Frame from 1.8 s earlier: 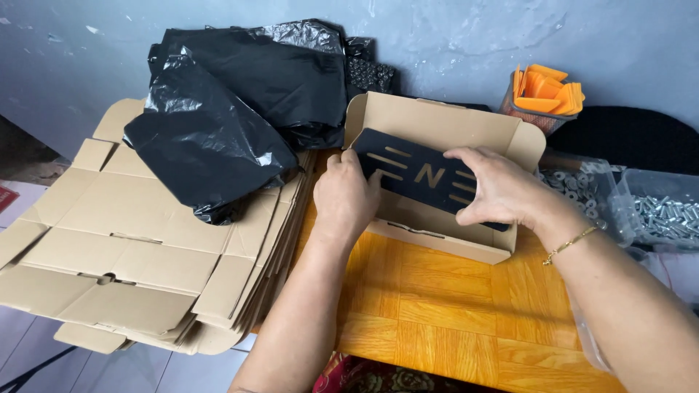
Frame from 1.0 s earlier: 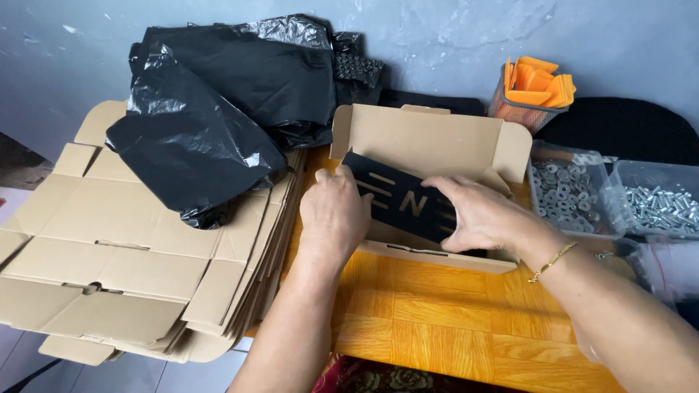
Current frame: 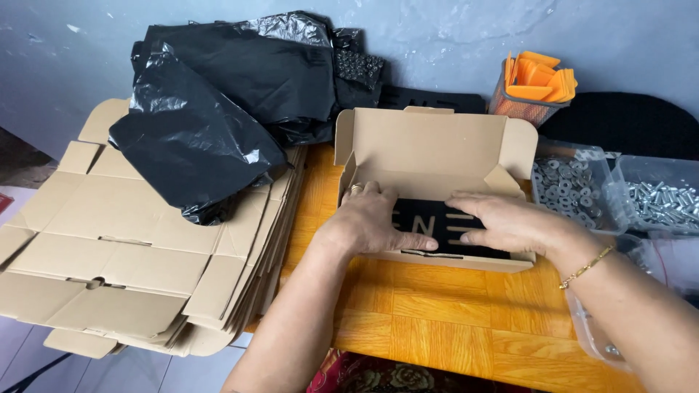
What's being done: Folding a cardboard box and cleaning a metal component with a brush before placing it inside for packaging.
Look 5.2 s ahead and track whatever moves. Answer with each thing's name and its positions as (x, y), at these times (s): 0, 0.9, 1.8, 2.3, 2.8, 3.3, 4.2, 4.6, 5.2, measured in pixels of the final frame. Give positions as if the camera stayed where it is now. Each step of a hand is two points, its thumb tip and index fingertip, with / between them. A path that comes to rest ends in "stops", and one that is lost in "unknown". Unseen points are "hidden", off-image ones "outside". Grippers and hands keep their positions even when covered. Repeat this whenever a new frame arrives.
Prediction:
open brown cardboard mailer box: (435, 188) (432, 193) (432, 193) (432, 193) (435, 192) (431, 188) (428, 150) stops
black slotted metal plate with N cutout: (424, 226) (425, 232) (425, 232) (425, 234) (426, 232) (425, 230) (420, 184) stops
left hand: (436, 248)/(391, 204) (434, 278)/(408, 209) (410, 291)/(407, 209) (403, 283)/(402, 218) (407, 291)/(411, 219) (405, 284)/(409, 226) (401, 222)/(413, 182) (424, 167)/(423, 163) (441, 186)/(436, 192)
right hand: (466, 239)/(446, 196) (462, 253)/(457, 202) (473, 298)/(452, 215) (465, 295)/(455, 218) (530, 154)/(546, 144) (518, 160)/(525, 158) (510, 142)/(521, 127) (605, 123)/(590, 123) (557, 132)/(575, 106)

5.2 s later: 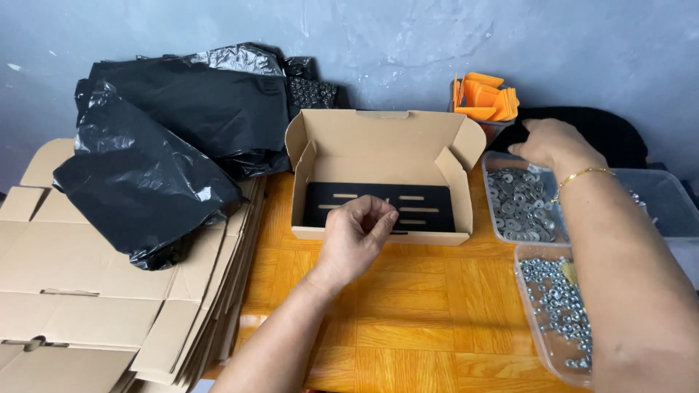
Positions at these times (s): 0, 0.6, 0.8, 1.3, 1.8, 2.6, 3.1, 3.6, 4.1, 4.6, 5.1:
flexible black rectangular pad: hidden (592, 137) (594, 135) (594, 137) (570, 123) (589, 135) (615, 115) (664, 94) (577, 187) (420, 227) (420, 268)
left hand: (395, 214)/(391, 221) (400, 219)/(399, 225) (401, 219)/(398, 224) (400, 218)/(398, 224) (387, 212)/(389, 207) (385, 216)/(385, 211) (389, 216)/(388, 211) (389, 217)/(388, 210) (399, 228)/(398, 238) (420, 244)/(416, 228) (370, 236)/(364, 208)
right hand: (510, 147)/(526, 120) (496, 140)/(512, 129) (503, 142)/(507, 125) (537, 121)/(539, 112) (588, 103)/(589, 90) (583, 120)/(586, 107) (626, 114)/(639, 103) (697, 59)/(678, 65) (599, 176)/(594, 144) (429, 295)/(419, 283) (461, 328)/(442, 319)

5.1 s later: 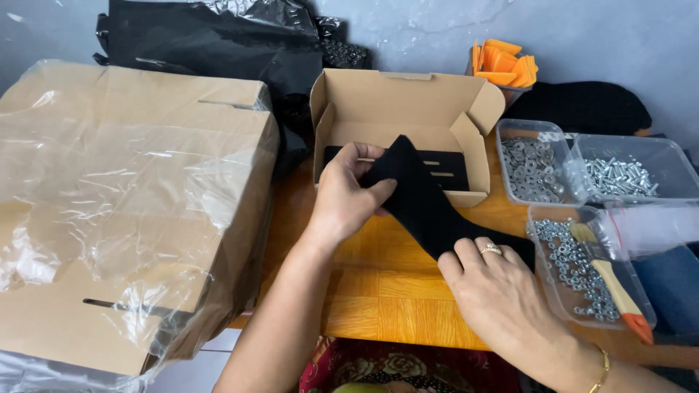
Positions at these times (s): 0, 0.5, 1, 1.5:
flexible black rectangular pad: (437, 216) (417, 263) (426, 262) (426, 243)
left hand: (390, 184)/(384, 159) (354, 254)/(346, 225) (357, 237)/(339, 213) (348, 240)/(359, 235)
right hand: (472, 273)/(454, 266) (466, 305)/(460, 266) (622, 298)/(619, 293) unknown

